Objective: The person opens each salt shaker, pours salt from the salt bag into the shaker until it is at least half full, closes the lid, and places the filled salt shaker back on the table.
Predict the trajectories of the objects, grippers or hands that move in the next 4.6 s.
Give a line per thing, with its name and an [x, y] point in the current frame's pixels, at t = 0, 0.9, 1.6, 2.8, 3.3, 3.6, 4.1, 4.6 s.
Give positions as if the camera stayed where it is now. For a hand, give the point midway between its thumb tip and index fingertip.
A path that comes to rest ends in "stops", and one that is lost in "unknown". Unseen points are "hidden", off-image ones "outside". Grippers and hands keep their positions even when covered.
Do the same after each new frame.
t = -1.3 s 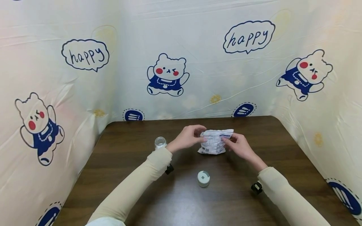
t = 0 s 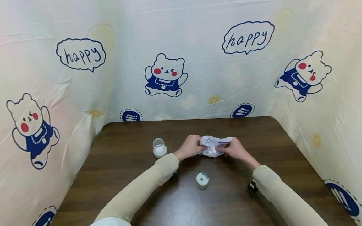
white salt bag: [214, 146] [213, 147] [214, 141] [213, 139] stops
left hand: [202, 147] [201, 148] [200, 140] [196, 139] [193, 137] [189, 135] [183, 135] [173, 132]
right hand: [212, 147] [212, 148] [217, 136] [218, 133] [219, 133] [221, 134] [224, 138] [215, 147]

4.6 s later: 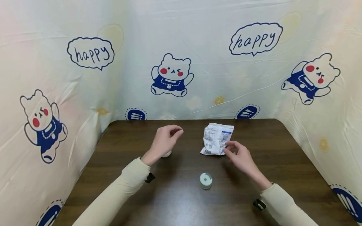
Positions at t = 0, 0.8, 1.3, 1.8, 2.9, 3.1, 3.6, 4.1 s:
glass salt shaker jar: [166, 153] [166, 153] [166, 153] [164, 146] [163, 147] [162, 147] stops
pale green shaker lid: [206, 181] [206, 181] [206, 181] [206, 180] [205, 180] [204, 180] [201, 178] [198, 173]
left hand: [178, 132] [155, 140] [156, 149] [158, 149] [160, 146] [159, 147] [159, 149] [160, 150]
right hand: [220, 147] [204, 167] [200, 180] [199, 181] [195, 182] [195, 181] [193, 179] [190, 173]

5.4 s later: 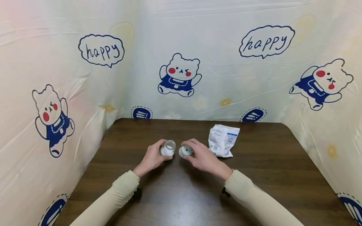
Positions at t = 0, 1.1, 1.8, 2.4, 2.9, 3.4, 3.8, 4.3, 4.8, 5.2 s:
pale green shaker lid: [186, 151] [175, 146] [173, 145] stops
right hand: [177, 152] [166, 145] stops

